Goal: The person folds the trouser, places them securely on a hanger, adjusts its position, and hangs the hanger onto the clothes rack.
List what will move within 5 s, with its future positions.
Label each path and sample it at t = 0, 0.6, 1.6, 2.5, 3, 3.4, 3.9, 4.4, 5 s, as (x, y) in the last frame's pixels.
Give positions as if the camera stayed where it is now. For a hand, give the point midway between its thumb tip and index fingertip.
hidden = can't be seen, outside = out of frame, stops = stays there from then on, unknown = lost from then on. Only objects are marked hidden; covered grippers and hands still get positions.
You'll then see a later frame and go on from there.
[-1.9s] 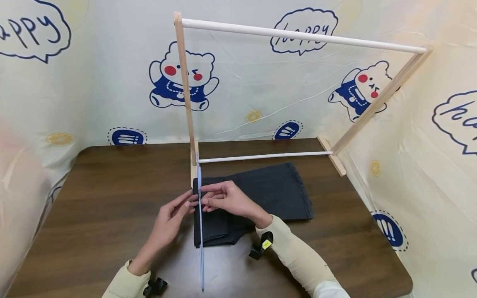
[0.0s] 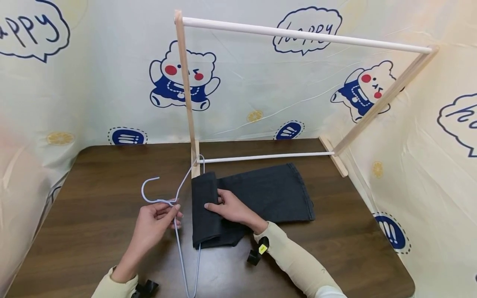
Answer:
light blue clothes hanger: (179, 208) (181, 208) (184, 203) (187, 200) (186, 196) (186, 190) (176, 185) stops
black trousers: (253, 200) (252, 199) (242, 208) (239, 199) (235, 199) (236, 194) (235, 184) (240, 185) (240, 194)
left hand: (172, 206) (173, 207) (177, 202) (180, 200) (179, 195) (178, 188) (169, 183) stops
right hand: (198, 202) (191, 198) (202, 180) (207, 163) (208, 177) (203, 165) (224, 159) (253, 167) (261, 181)

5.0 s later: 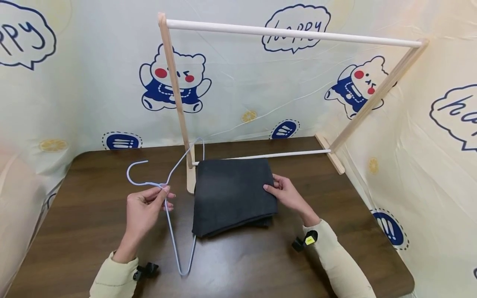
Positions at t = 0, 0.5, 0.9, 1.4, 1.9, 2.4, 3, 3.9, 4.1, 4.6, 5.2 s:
light blue clothes hanger: (168, 190) (169, 191) (170, 190) (169, 190) (181, 188) (195, 182) (218, 168) (235, 125) (233, 116) (238, 91) (231, 92)
black trousers: (233, 195) (232, 199) (231, 199) (228, 199) (227, 199) (234, 191) (243, 175) (220, 179) (224, 176) (228, 153) (226, 152)
left hand: (161, 188) (163, 189) (163, 189) (162, 189) (176, 188) (190, 176) (212, 156) (227, 108) (226, 98) (232, 73) (225, 70)
right hand: (256, 181) (257, 185) (242, 191) (242, 192) (240, 192) (201, 210) (201, 201) (219, 152) (219, 142) (228, 113) (222, 108)

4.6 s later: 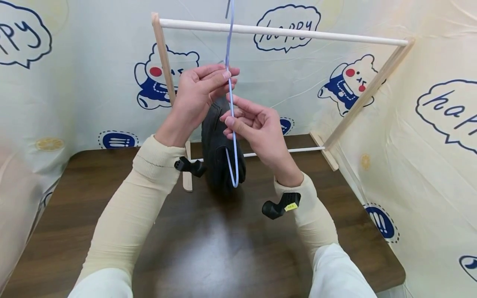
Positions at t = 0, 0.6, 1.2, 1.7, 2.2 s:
light blue clothes hanger: (230, 88) (223, 89) (221, 94) (221, 99) (220, 103)
black trousers: (221, 147) (220, 147) (219, 150) (216, 153) (215, 156)
left hand: (224, 70) (218, 68) (215, 76) (213, 83) (212, 86)
right hand: (220, 109) (214, 104) (212, 107) (212, 117) (210, 123)

